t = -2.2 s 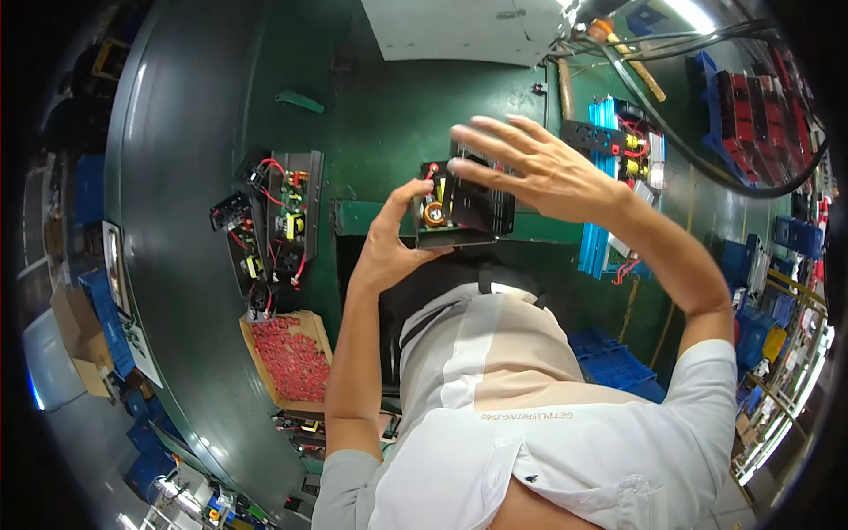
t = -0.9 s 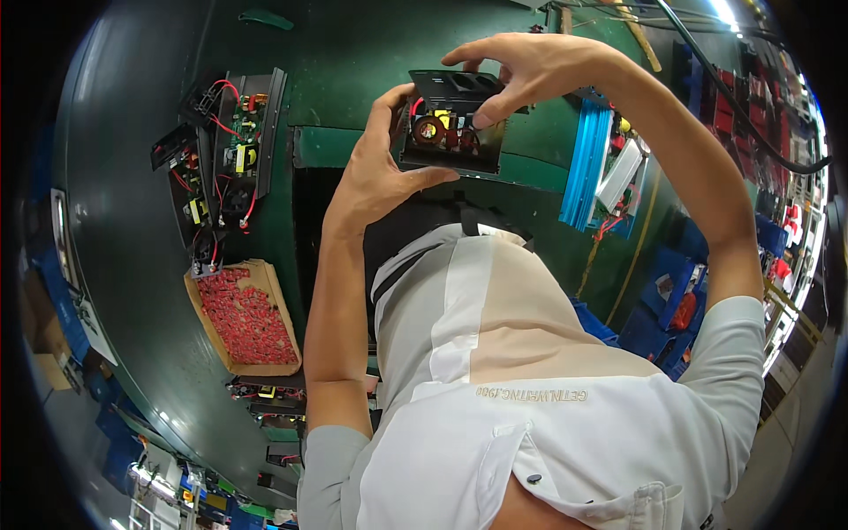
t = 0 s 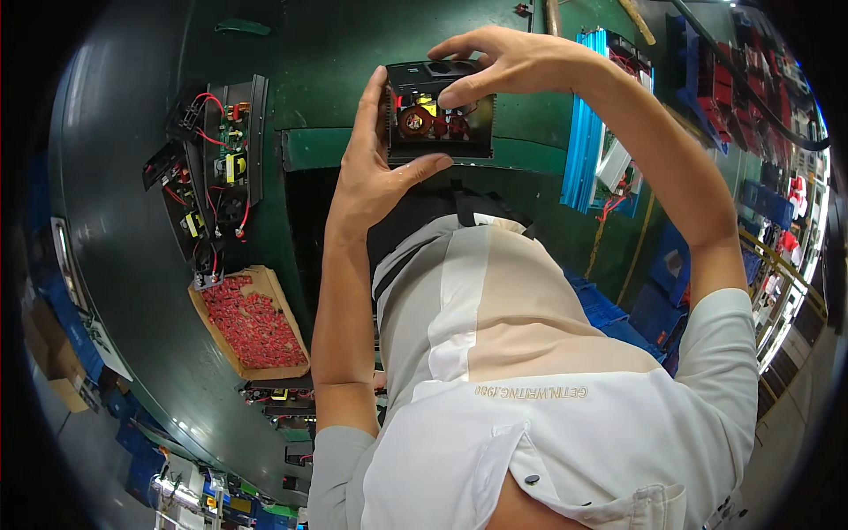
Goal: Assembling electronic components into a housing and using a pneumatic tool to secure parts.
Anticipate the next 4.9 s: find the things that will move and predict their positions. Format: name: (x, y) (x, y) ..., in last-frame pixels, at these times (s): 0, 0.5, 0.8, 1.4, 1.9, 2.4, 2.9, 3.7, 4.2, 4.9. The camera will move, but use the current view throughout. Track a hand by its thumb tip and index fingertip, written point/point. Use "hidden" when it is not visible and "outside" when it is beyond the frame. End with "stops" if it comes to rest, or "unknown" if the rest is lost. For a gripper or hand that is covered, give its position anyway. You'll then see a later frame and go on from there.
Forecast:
black inverter housing with socket panel: (440, 114) (431, 104) (426, 114) (445, 109) (464, 108) (472, 105) (468, 91) (462, 74) (462, 32) (462, 58)
left hand: (453, 164)/(382, 71) (437, 169)/(383, 79) (432, 172)/(391, 80) (451, 152)/(415, 68) (467, 149)/(430, 71) (480, 152)/(422, 72) (469, 137)/(418, 51) (449, 124)/(409, 50) (418, 82)/(429, 12) (447, 117)/(426, 39)
right hand: (442, 111)/(433, 56) (473, 126)/(407, 38) (483, 134)/(393, 55) (497, 127)/(419, 57) (521, 138)/(445, 59) (495, 152)/(474, 60) (461, 145)/(467, 48) (471, 122)/(495, 64) (352, 225)/(336, 255) (359, 221)/(330, 230)

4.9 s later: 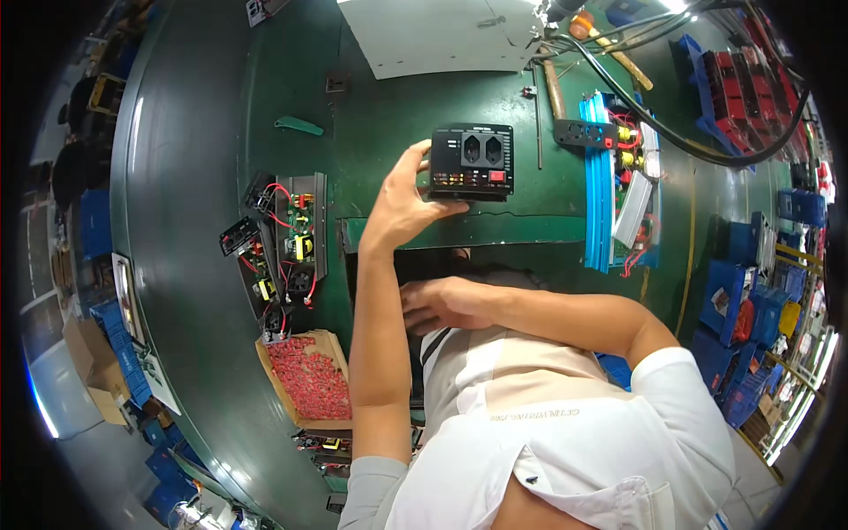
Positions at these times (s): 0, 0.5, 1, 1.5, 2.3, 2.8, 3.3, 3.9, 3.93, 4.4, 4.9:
left hand: (467, 210)/(445, 146) (483, 212)/(445, 149) (365, 210)/(373, 185) (421, 243)/(423, 241) (53, 254)/(58, 253) (59, 291)/(64, 290) (85, 259)/(90, 260) (101, 202)/(105, 204) (96, 204)/(99, 206) (283, 170)/(285, 168) (343, 225)/(360, 201)
right hand: (406, 295)/(384, 302) (465, 266)/(453, 255) (447, 280)/(428, 261) (460, 273)/(450, 246) (378, 338)/(351, 348) (378, 358)/(370, 369) (373, 333)/(343, 315) (365, 327)/(349, 318) (371, 334)/(353, 328) (450, 245)/(438, 229) (421, 290)/(391, 255)

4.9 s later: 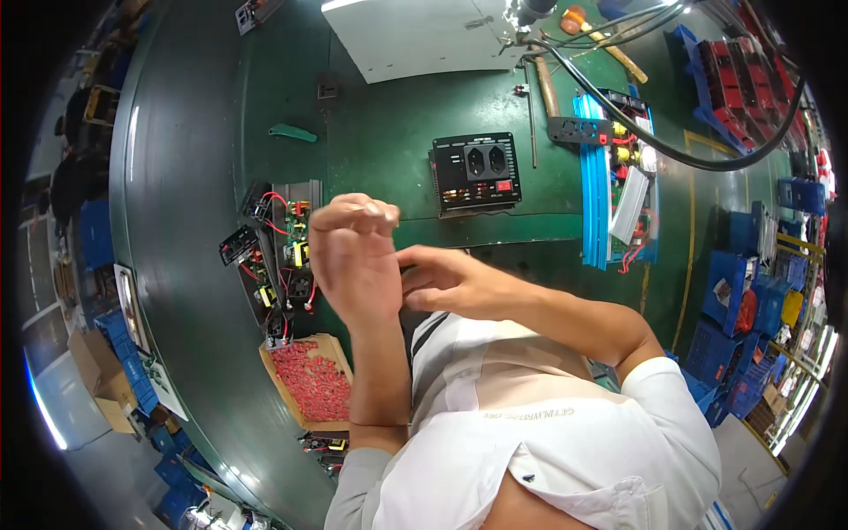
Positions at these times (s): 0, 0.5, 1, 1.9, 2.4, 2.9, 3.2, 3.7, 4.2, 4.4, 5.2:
left hand: (331, 243)/(347, 218) (456, 220)/(421, 176) (455, 221)/(433, 175) (480, 197)/(430, 152) (478, 191)/(430, 149) (477, 189)/(427, 148) (471, 190)/(424, 150) stops
right hand: (414, 299)/(383, 265) (482, 222)/(453, 132) (480, 212)/(452, 154) unknown

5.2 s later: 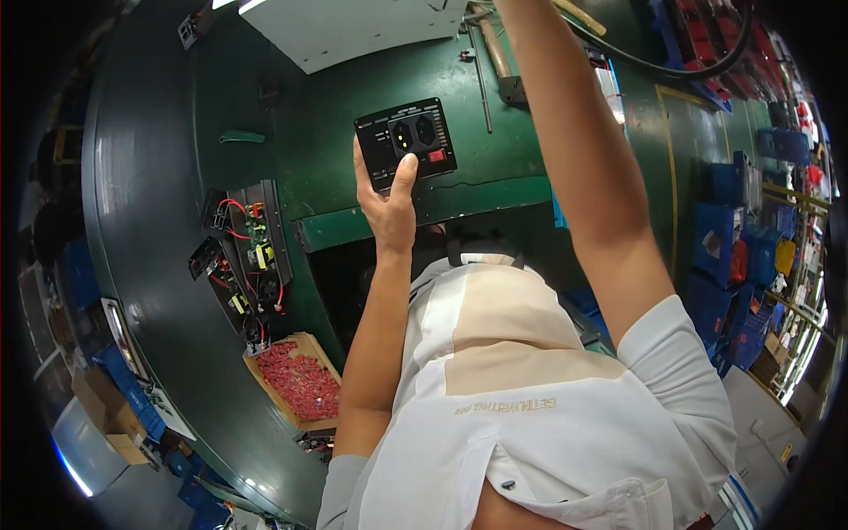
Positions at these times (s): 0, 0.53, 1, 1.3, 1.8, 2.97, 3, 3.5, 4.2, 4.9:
pneumatic screwdriver: hidden (550, 50) (550, 166) (543, 177) (422, 236) (348, 166) (346, 168) (382, 139) (341, 168) (280, 185)
left hand: (408, 157)/(362, 129) (406, 157)/(361, 132) (414, 155)/(371, 127) (412, 155)/(370, 128) (421, 155)/(376, 126) (432, 163)/(383, 129) (430, 163)/(382, 130) (408, 164)/(383, 155) (408, 161)/(403, 163) (431, 150)/(435, 166)

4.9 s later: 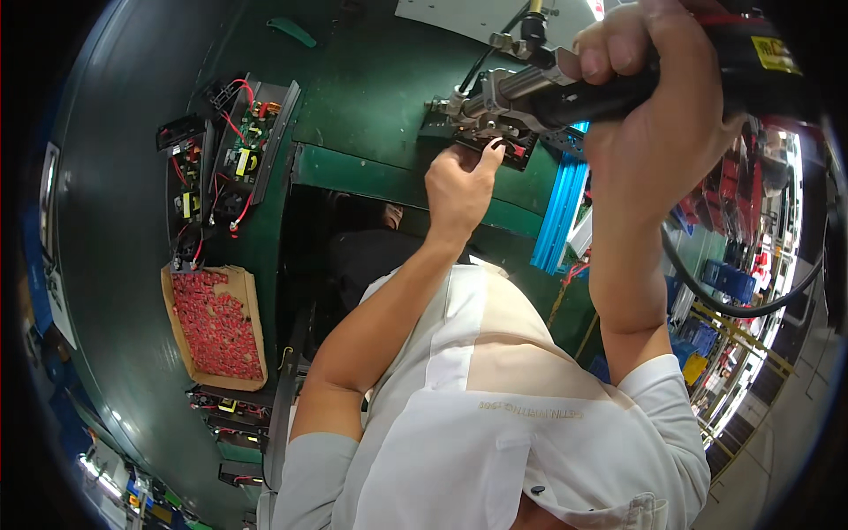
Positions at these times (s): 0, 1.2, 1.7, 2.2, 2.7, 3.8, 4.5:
black inverter housing with socket panel: (485, 135) (473, 158) (441, 169) (64, 297) (105, 301) (136, 366) (136, 366)
pneumatic screwdriver: (603, 87) (722, 104) (686, 79) outside stops
open black inverter housing with red wires: (187, 188) (187, 188) (187, 188) (187, 188) (187, 188) (123, 184) (436, 103)
left hand: (497, 143)/(486, 158) (476, 194)/(443, 174) (432, 179)/(436, 150) (125, 249)/(122, 245) (118, 278)/(127, 272) (137, 152)/(127, 131) (413, 134)/(387, 111)
right hand: outside (779, 82)/(768, 85) (691, 77)/(697, 89) (438, 74)/(430, 60) (285, 214)/(290, 198) (232, 241)/(236, 240) (473, 147)/(490, 98)

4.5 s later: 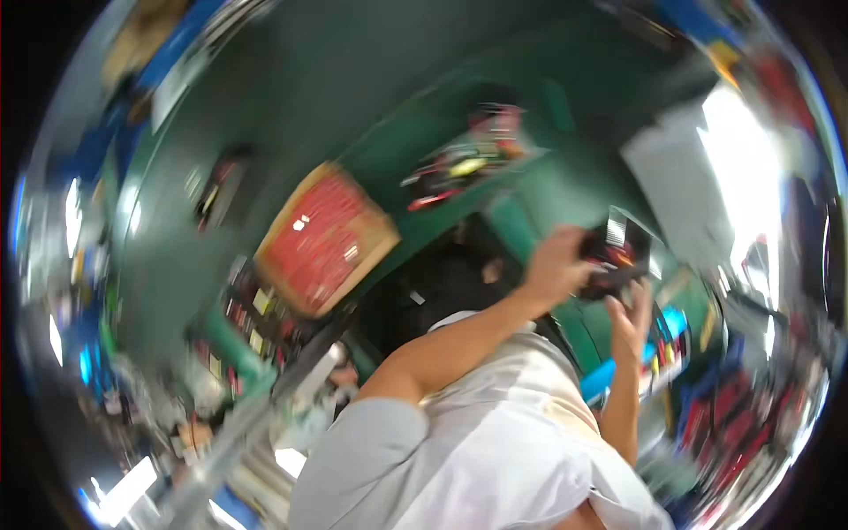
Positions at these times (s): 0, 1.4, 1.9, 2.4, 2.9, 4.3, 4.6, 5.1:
open black inverter housing with red wires: (615, 256) (598, 256) (591, 265) (596, 284) (595, 289) (637, 315) (641, 318) (648, 321)
left hand: (589, 266)/(586, 235) (568, 240)/(568, 215) (542, 259)/(546, 244) (567, 288)/(573, 306) (576, 281)/(609, 226) (585, 288)/(619, 275) (614, 270)/(630, 251) (617, 268)/(632, 249)
right hand: (610, 300)/(640, 273) (584, 293)/(598, 284) (615, 312)/(621, 276) (615, 288)/(617, 247) (587, 295)/(605, 263) (609, 321)/(659, 313) (645, 318)/(668, 301) (642, 296)/(652, 297)

